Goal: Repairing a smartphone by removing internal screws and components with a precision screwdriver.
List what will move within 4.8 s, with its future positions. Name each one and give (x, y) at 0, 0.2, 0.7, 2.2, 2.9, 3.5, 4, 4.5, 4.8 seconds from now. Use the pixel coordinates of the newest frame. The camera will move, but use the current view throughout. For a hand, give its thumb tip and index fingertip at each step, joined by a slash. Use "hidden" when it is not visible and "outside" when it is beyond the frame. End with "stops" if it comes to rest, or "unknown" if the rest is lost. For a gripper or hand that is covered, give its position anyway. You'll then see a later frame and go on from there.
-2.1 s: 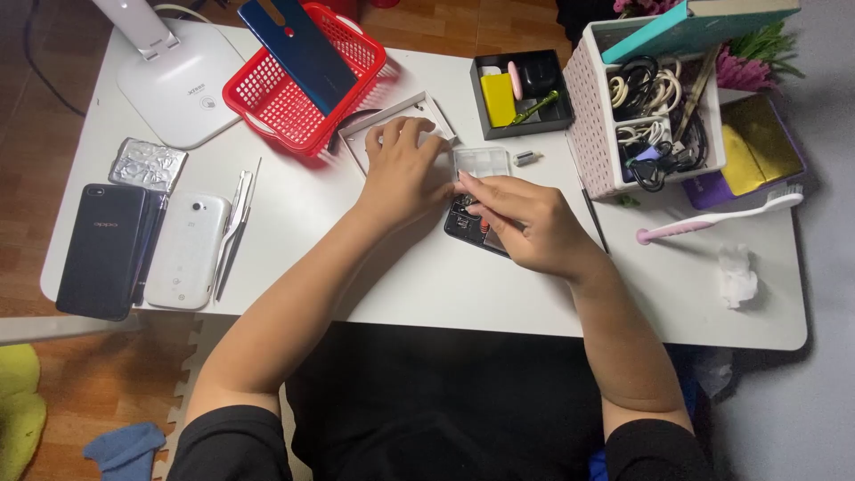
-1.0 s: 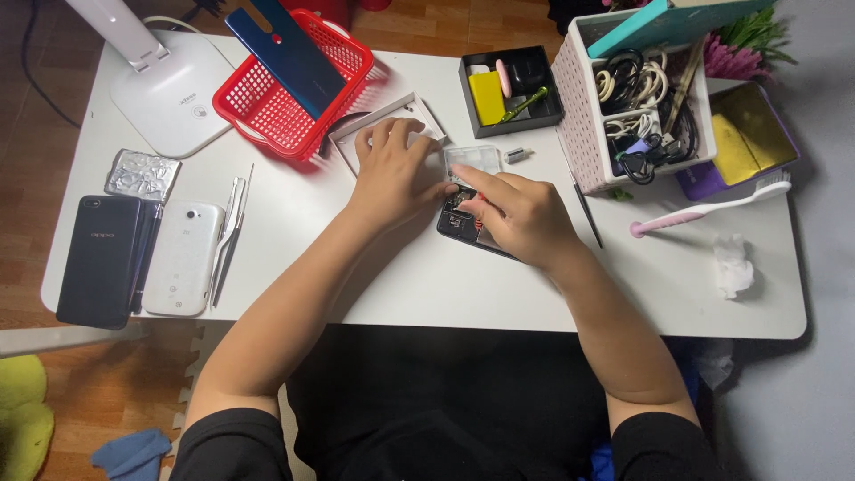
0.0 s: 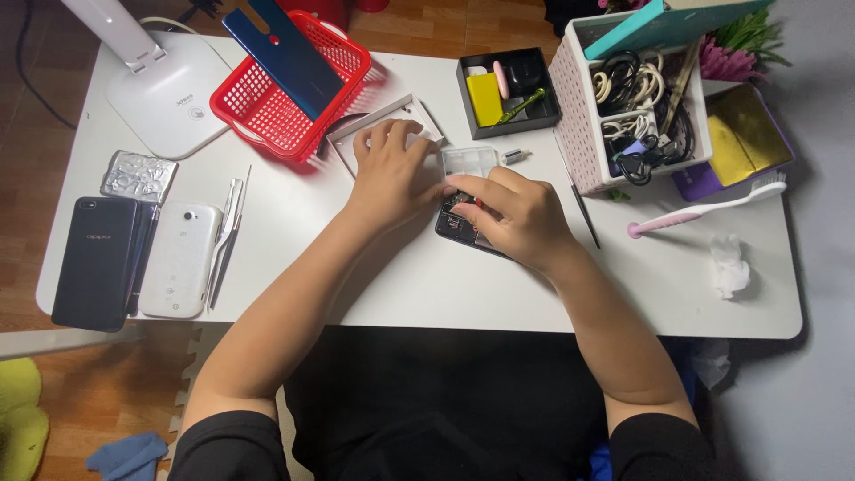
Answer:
red precision screwdriver: (478, 208) (479, 208) (482, 206) (484, 163) (494, 159) (503, 160) (496, 168) (489, 171) (503, 164)
right hand: (463, 204)/(456, 178) (478, 194)/(454, 169) (476, 204)/(458, 175) (481, 157)/(492, 154) (493, 151)/(503, 147) (504, 147)/(521, 130) (493, 154)/(508, 121) (485, 156)/(501, 130) (505, 143)/(518, 119)

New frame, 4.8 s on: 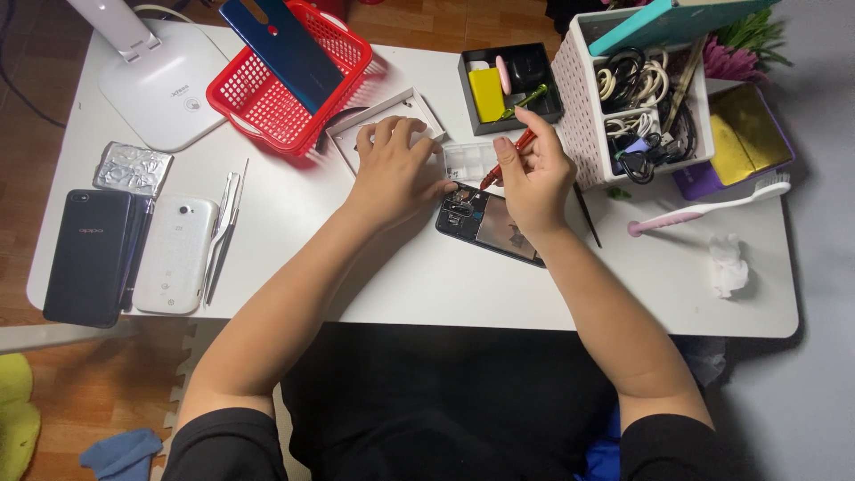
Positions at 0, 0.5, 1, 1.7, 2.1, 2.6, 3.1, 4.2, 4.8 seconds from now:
red precision screwdriver: (505, 160) (506, 161) (505, 161) (505, 160) (515, 157) (516, 158) (502, 166) (487, 169) (485, 174)
left hand: (448, 188)/(434, 153) (448, 189)/(434, 153) (449, 188)/(436, 149) (472, 200)/(442, 148) (473, 200)/(442, 148) (464, 191)/(439, 140) (455, 190)/(436, 144) stops
right hand: (507, 139)/(521, 114) (507, 136)/(518, 113) (505, 137)/(516, 115) (501, 139)/(511, 116) (514, 133)/(525, 110) (519, 135)/(532, 111) (500, 146)/(511, 123) (482, 170)/(476, 129) (475, 180)/(476, 145)

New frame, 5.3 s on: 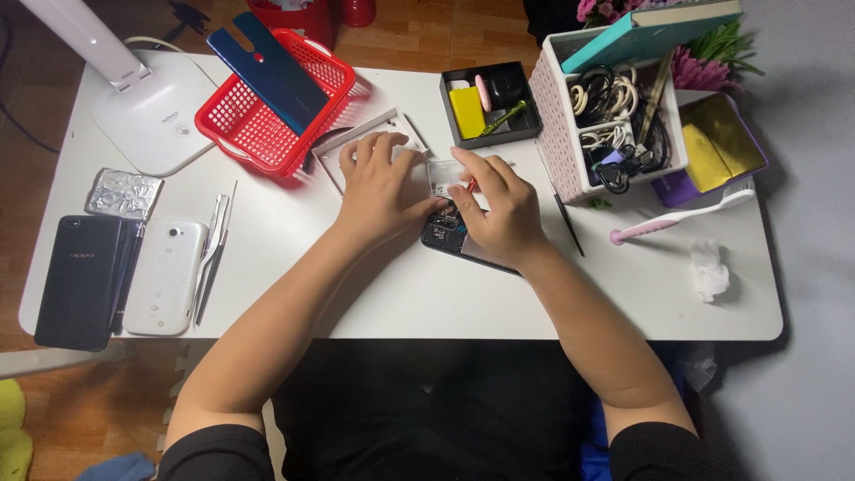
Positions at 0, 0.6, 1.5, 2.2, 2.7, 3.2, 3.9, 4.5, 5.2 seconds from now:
red precision screwdriver: (470, 188) (465, 190) (483, 172) (471, 176) (493, 169) (480, 181) (474, 187) (468, 194) (458, 206)
left hand: (439, 205)/(418, 163) (439, 204)/(418, 164) (435, 231)/(417, 172) (436, 231)/(416, 175) (436, 230)/(416, 174) (421, 226)/(412, 169) stops
right hand: (453, 186)/(455, 152) (466, 185)/(453, 144) (483, 164)/(498, 135) (468, 165)/(475, 140) (505, 149)/(514, 121) (482, 159)/(476, 139) (476, 162)/(469, 141) (462, 173)/(459, 143) (457, 199)/(433, 168)

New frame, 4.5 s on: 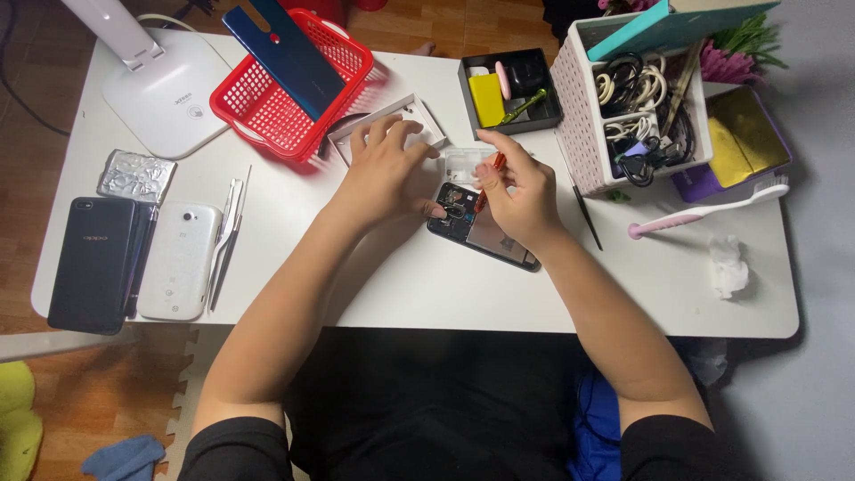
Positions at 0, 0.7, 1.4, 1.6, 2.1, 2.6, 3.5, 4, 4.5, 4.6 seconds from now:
red precision screwdriver: (489, 184) (482, 196) (484, 195) (480, 194) (481, 196) (478, 198) (487, 184) (484, 191) (492, 181) (495, 180)
left hand: (438, 218)/(430, 158) (438, 220)/(430, 159) (441, 219)/(430, 159) (440, 219)/(430, 159) (441, 219)/(427, 159) (442, 218)/(429, 159) (424, 167)/(410, 122) (348, 143)/(359, 133) (359, 162)/(367, 156) (349, 160)/(355, 151)
right hand: (484, 162)/(482, 132) (481, 189)/(457, 157) (466, 194)/(466, 154) (483, 188)/(469, 146) (479, 185)/(465, 151) (474, 192)/(466, 158) (468, 192)/(471, 160) (464, 194)/(465, 157) (472, 184)/(478, 148) (473, 183)/(480, 147)

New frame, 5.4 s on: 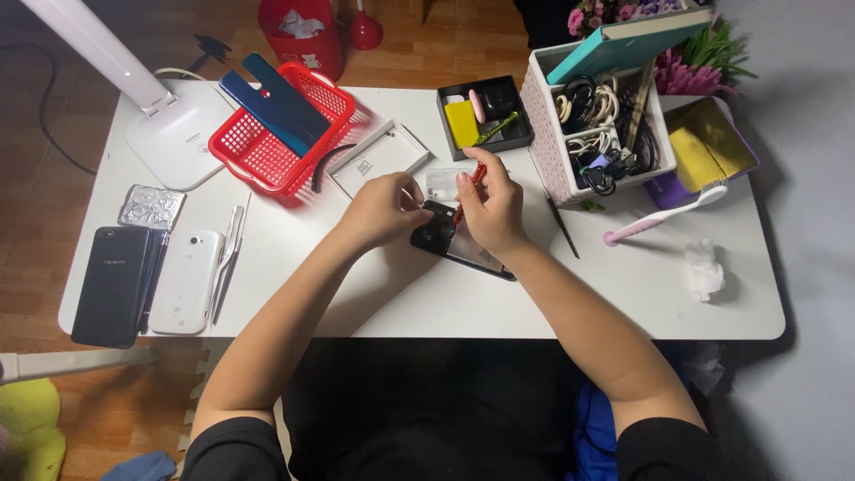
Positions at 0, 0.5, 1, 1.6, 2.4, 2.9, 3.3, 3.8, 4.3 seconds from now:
left hand: (426, 214)/(420, 204) (430, 212)/(421, 202) (423, 224)/(435, 216) (435, 219)/(436, 211) (425, 226)/(426, 214) (424, 247)/(426, 227) (426, 247)/(428, 218) (433, 248)/(429, 215) (431, 247)/(427, 223)

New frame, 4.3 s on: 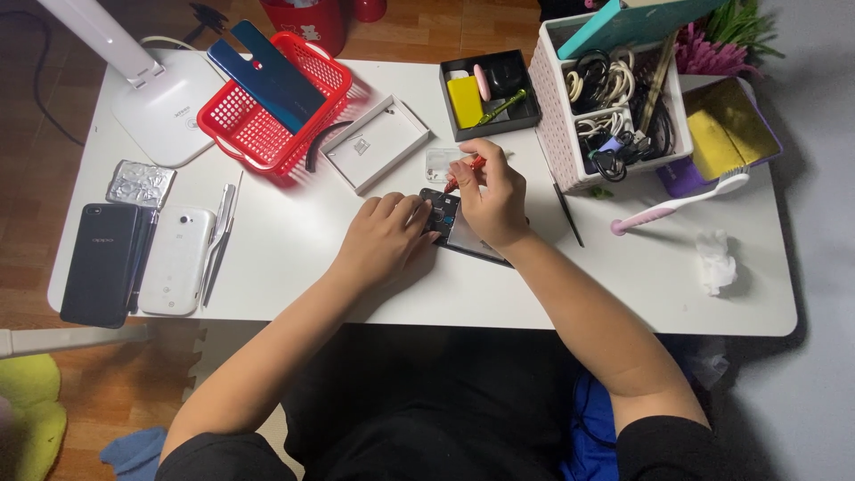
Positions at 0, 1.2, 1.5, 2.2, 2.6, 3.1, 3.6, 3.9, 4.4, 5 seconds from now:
left hand: (431, 232)/(426, 207) (346, 156)/(347, 144) (347, 151)/(346, 142) (423, 192)/(429, 187) (417, 202)/(420, 203) (412, 216)/(419, 219) (416, 215)/(423, 213) (417, 215)/(424, 213) (421, 215)/(425, 206) (426, 215)/(419, 209)
right hand: (458, 162)/(464, 149) (480, 149)/(485, 134) (469, 157)/(474, 139) (474, 152)/(479, 137) (475, 152)/(480, 134) (471, 153)/(475, 136) (471, 153)/(474, 135) (470, 154)/(475, 136) (472, 152)/(475, 136) (457, 166)/(461, 150)

